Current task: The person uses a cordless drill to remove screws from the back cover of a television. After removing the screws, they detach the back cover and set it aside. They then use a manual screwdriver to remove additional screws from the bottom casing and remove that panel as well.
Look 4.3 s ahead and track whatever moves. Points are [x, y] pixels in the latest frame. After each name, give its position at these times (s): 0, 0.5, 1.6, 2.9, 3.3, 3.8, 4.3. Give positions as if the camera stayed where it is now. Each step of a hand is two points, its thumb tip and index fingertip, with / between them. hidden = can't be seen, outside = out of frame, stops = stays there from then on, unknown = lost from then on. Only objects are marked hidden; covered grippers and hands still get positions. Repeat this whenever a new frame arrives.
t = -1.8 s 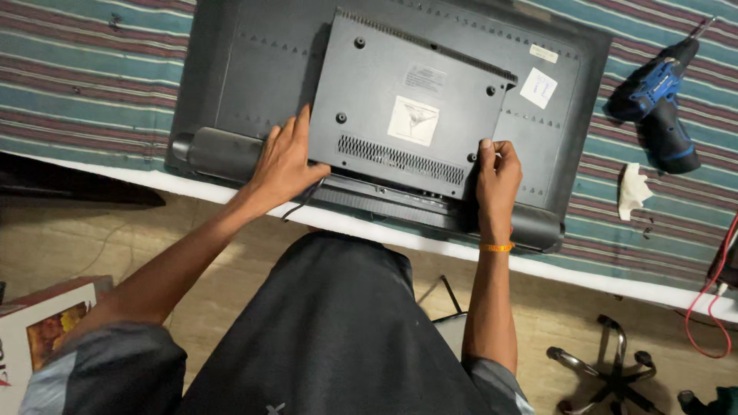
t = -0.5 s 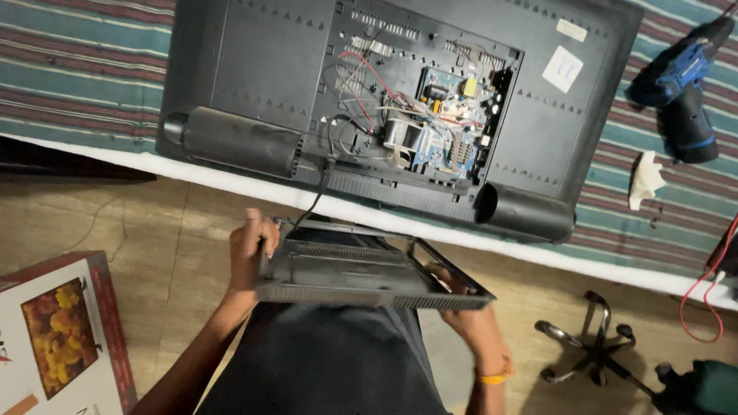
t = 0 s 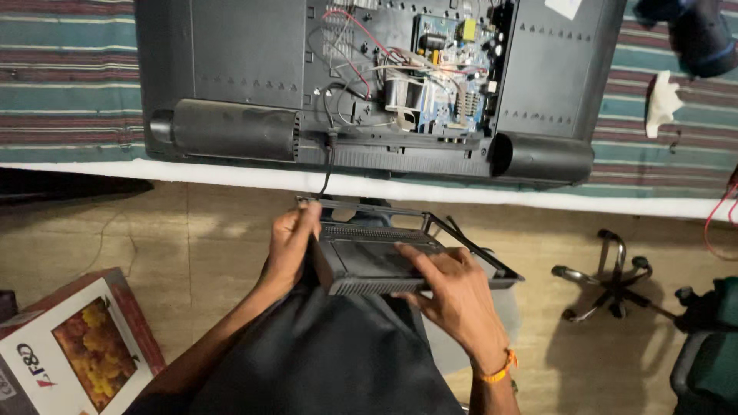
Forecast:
black plastic TV back cover: [398, 251] [411, 265] [563, 325] [460, 281] [509, 268] [366, 246] outside
black power cord: [323, 190] [342, 201] [389, 248] [402, 266] [308, 234] [304, 217] [300, 196]
left hand: [312, 206]/[313, 230] [351, 208]/[346, 210] [393, 244]/[390, 217] [413, 274]/[398, 275] [379, 264]/[372, 241] [205, 330]/[253, 245] outside
right hand: [405, 300]/[412, 254] [408, 310]/[400, 286] [527, 353]/[522, 335] [466, 314]/[458, 302] [503, 322]/[518, 309] [429, 346]/[413, 349] [317, 221]/[294, 205]

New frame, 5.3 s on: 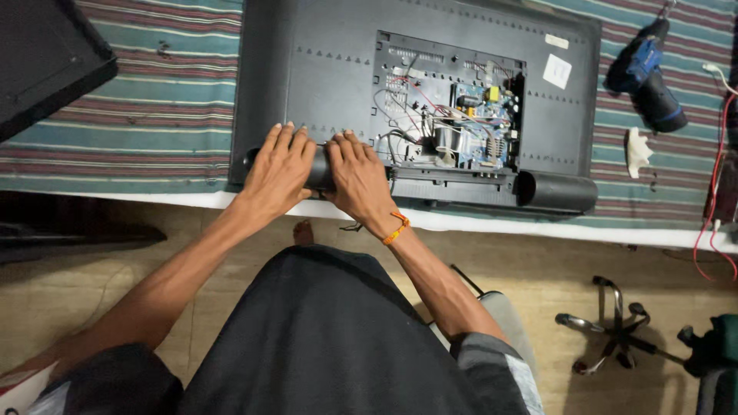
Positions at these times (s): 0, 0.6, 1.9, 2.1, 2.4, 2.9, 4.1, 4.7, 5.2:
wooden drawer with grey front: hidden hidden hidden hidden hidden hidden [426, 237] [427, 275] [427, 279]
left hand: [307, 192]/[308, 141] [309, 193]/[311, 146] [309, 187]/[307, 138] [280, 153]/[273, 112] [249, 188]/[241, 133] [295, 188]/[286, 125] [338, 256]/[316, 244] [340, 300]/[320, 290] [336, 310]/[317, 305]
right hand: [328, 193]/[331, 142] [322, 192]/[329, 146] [330, 188]/[329, 134] [328, 189]/[324, 137] [315, 189]/[306, 134] [311, 160]/[305, 138] [408, 271]/[414, 262] [467, 267]/[465, 262] [472, 256]/[470, 252]

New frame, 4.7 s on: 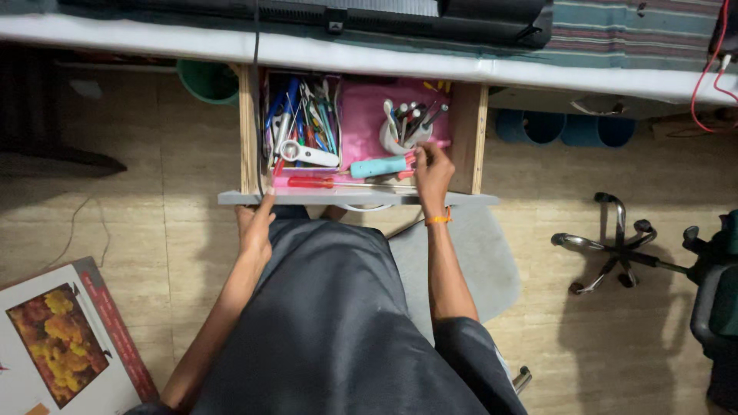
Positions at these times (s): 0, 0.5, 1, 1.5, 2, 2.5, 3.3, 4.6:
white handheld magnifier: [309, 154] [309, 154] [309, 154] [309, 154] [309, 154] [309, 154] [311, 152] [324, 102]
left hand: [272, 187]/[255, 183] [270, 199]/[255, 200] [268, 202]/[254, 206] [266, 202]/[251, 205] [264, 204]/[249, 206] [270, 201]/[249, 200] [275, 201]/[253, 197] [269, 152]/[266, 160]
right hand: [418, 144]/[417, 140] [424, 132]/[422, 129] [425, 139]/[423, 134] [402, 139]/[410, 117] [416, 134]/[412, 124] [412, 117]/[412, 112] [307, 163]/[311, 139] [414, 146]/[422, 134]

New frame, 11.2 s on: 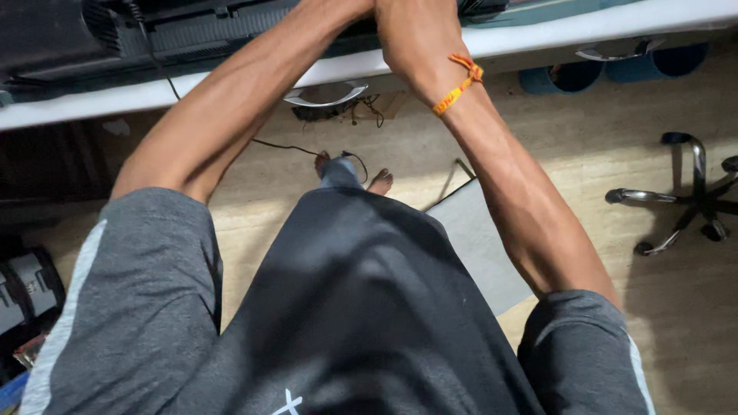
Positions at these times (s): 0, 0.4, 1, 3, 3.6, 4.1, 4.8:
green-handled screwdriver: hidden hidden [378, 59] [344, 83] [325, 86] [305, 144] [159, 129]
right hand: [396, 20]/[396, 17] [390, 61]/[390, 55] [375, 94]/[378, 56] [349, 107]/[344, 76] [322, 108]/[325, 77] [300, 153]/[307, 138] [170, 144]/[159, 126]

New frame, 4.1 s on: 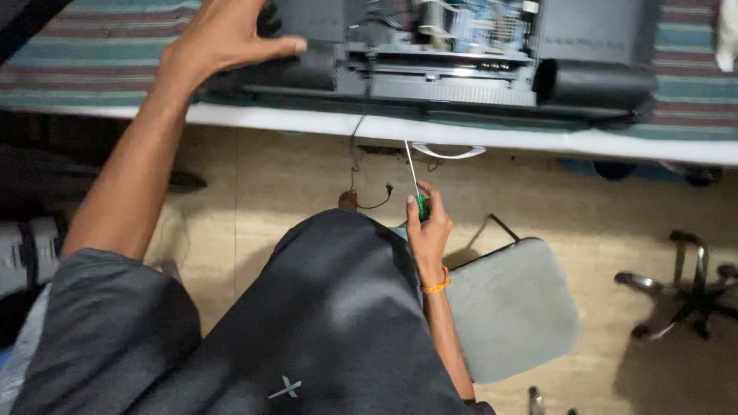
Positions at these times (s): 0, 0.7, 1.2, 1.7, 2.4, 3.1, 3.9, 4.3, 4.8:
green-handled screwdriver: [416, 188] [301, 148] [283, 135] [284, 132] [285, 128] [377, 160] [412, 158] [441, 185] [471, 212]
left hand: [301, 52]/outside [288, 100]/[282, 59] [310, 96]/[312, 57] [329, 109]/[327, 77] [314, 89]/[309, 59] [321, 99]/[309, 57] [310, 92]/[298, 57] [304, 95]/[297, 58] [291, 97]/[291, 40]
right hand: [411, 195]/[419, 183] [305, 164]/[302, 146] [283, 145]/[285, 131] [300, 114]/[303, 111] [282, 153]/[282, 129] [372, 161]/[381, 147] [407, 155]/[413, 142] [443, 95]/[443, 86] [461, 216]/[472, 206]

